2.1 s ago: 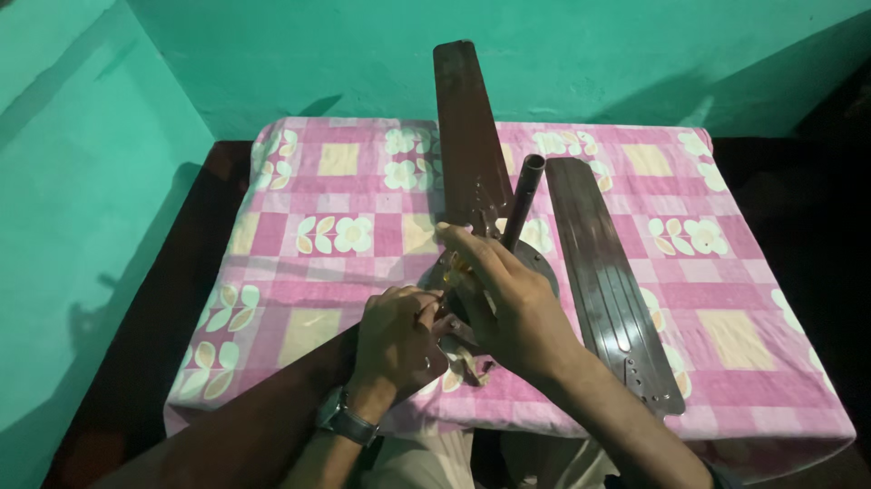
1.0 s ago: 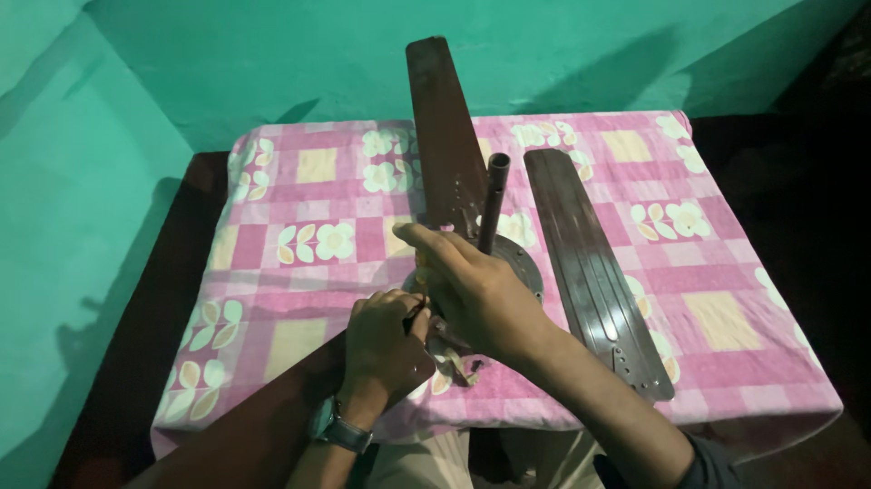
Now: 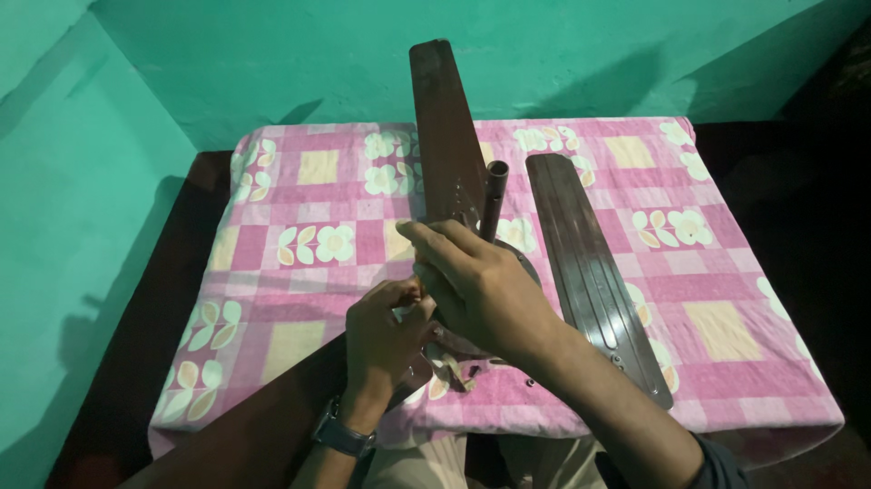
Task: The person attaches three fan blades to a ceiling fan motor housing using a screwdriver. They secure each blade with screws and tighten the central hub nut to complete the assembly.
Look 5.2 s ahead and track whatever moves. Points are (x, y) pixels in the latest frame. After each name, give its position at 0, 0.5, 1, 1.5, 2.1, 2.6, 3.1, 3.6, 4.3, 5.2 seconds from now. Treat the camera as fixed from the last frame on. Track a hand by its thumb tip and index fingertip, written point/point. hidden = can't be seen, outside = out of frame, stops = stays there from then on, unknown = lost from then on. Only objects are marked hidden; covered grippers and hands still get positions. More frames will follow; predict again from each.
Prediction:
left hand: (429, 298)/(420, 287) (424, 293)/(427, 280) (436, 296)/(431, 282) (427, 291)/(423, 284) (436, 295)/(424, 286) (422, 293)/(426, 283) (432, 290)/(421, 284) (424, 295)/(426, 286) (428, 295)/(421, 289) (432, 295)/(438, 287)
right hand: (421, 273)/(407, 225) (418, 277)/(410, 211) (414, 266)/(424, 237) (420, 287)/(407, 226) (411, 265)/(432, 236) (415, 280)/(406, 221) (411, 267)/(406, 225) (414, 283)/(404, 227) (422, 270)/(415, 223) (432, 280)/(414, 226)

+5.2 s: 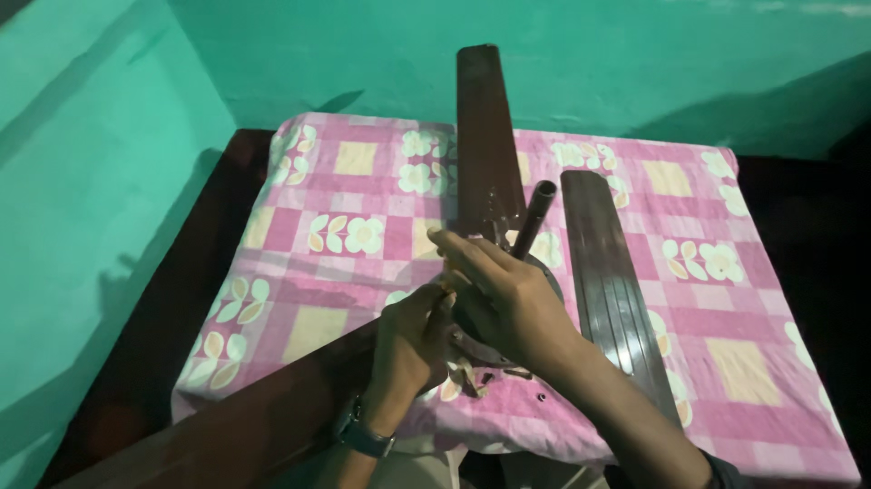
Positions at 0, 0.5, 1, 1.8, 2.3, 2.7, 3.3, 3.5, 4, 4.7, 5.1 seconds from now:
left hand: (447, 300)/(453, 294) (437, 293)/(436, 285) (443, 297)/(440, 287) (441, 303)/(446, 299) (438, 300)/(442, 284) (434, 303)/(440, 291) (441, 300)/(445, 293) (437, 303)/(444, 290) (443, 293)/(438, 294) (439, 298)/(447, 280) (451, 305)/(451, 275)
right hand: (450, 287)/(439, 233) (442, 285)/(433, 220) (441, 285)/(435, 240) (440, 284)/(435, 229) (437, 292)/(435, 223) (438, 275)/(426, 232) (434, 279)/(430, 232) (446, 280)/(432, 231) (444, 291)/(434, 226) (447, 276)/(448, 232) (442, 268)/(456, 254)

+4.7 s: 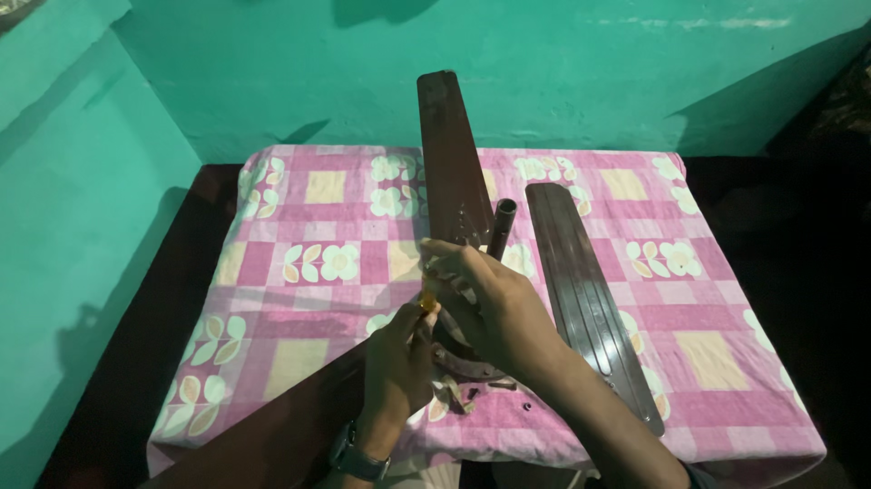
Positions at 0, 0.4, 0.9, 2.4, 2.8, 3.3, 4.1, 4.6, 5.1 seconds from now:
yellow-handled screwdriver: (429, 293) (433, 302) (424, 303) (426, 301) (427, 303) (436, 306) (560, 309) (543, 312) (524, 373)
left hand: (426, 317)/(432, 298) (438, 322)/(436, 292) (430, 319)/(429, 316) (433, 320)/(429, 314) (438, 330)/(437, 315) (444, 355)/(422, 313) (434, 365)/(420, 329) (404, 328)/(415, 303) (408, 283)/(425, 249)
right hand: (433, 295)/(431, 251) (428, 287)/(440, 272) (421, 293)/(420, 261) (431, 300)/(415, 260) (425, 297)/(419, 266) (442, 302)/(439, 254) (540, 301)/(546, 297) (530, 308)/(537, 303) (501, 361)/(524, 361)

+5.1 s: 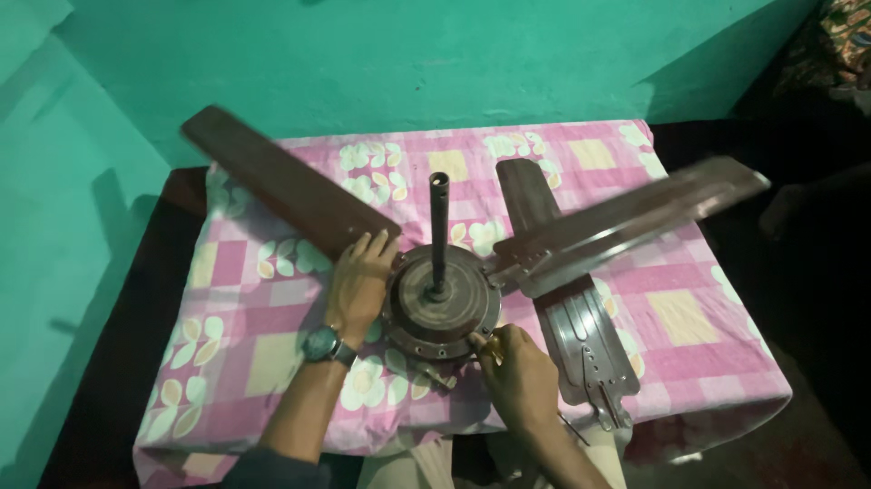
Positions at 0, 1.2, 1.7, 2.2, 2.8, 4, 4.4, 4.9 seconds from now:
yellow-handled screwdriver: (498, 352) (634, 426) hidden hidden hidden (498, 378) (504, 392) (505, 391)
dark brown fan blade: (563, 288) (561, 279) (597, 369) (633, 418) (643, 393) (317, 470) (311, 469) (298, 458)
left hand: (383, 273)/(397, 238) (399, 334)/(382, 305) (402, 338)/(385, 307) (402, 339)/(384, 309) (333, 367)/(387, 377) outside/(291, 436) outside/(293, 424) (389, 454)/(355, 350)
right hand: (475, 342)/(498, 340) (602, 413)/(639, 398) (641, 439)/(656, 427) (679, 424)/(688, 417) (651, 305)/(648, 305) (467, 368)/(449, 336) (419, 414)/(404, 380) (418, 417)/(412, 387)

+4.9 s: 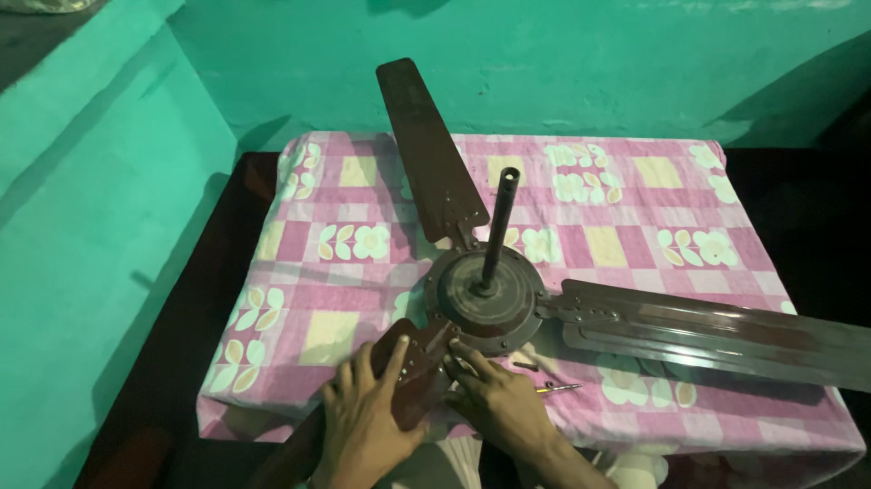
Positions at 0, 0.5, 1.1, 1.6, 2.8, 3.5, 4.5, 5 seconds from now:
yellow-handled screwdriver: (542, 390) (564, 393) (564, 388) (559, 390) (587, 414) hidden (536, 341) (541, 350)
small dark screw: hidden hidden hidden hidden (497, 370) (479, 343) hidden hidden
right hand: (453, 404)/(449, 374) (482, 377)/(473, 340) (477, 367)/(480, 340) (476, 368)/(478, 340) (499, 378)/(501, 366) (484, 354)/(476, 332) (461, 345)/(458, 337) (461, 336)/(471, 333)

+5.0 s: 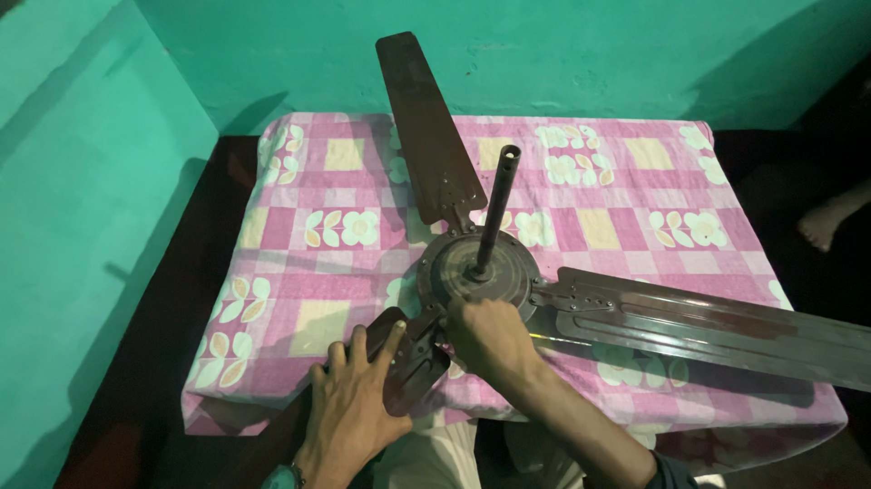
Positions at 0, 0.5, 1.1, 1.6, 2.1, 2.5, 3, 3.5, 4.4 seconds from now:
yellow-handled screwdriver: (536, 337) (542, 342) (564, 361) (569, 341) (519, 298) (475, 285) (464, 290) (462, 280) (476, 250)
right hand: (455, 325)/(465, 321) (437, 322)/(467, 336) (551, 348)/(553, 311) (562, 349)/(592, 299) (513, 313)/(549, 264) (480, 304)/(496, 250) (473, 303)/(484, 253) (468, 294)/(477, 241) (482, 269)/(487, 210)

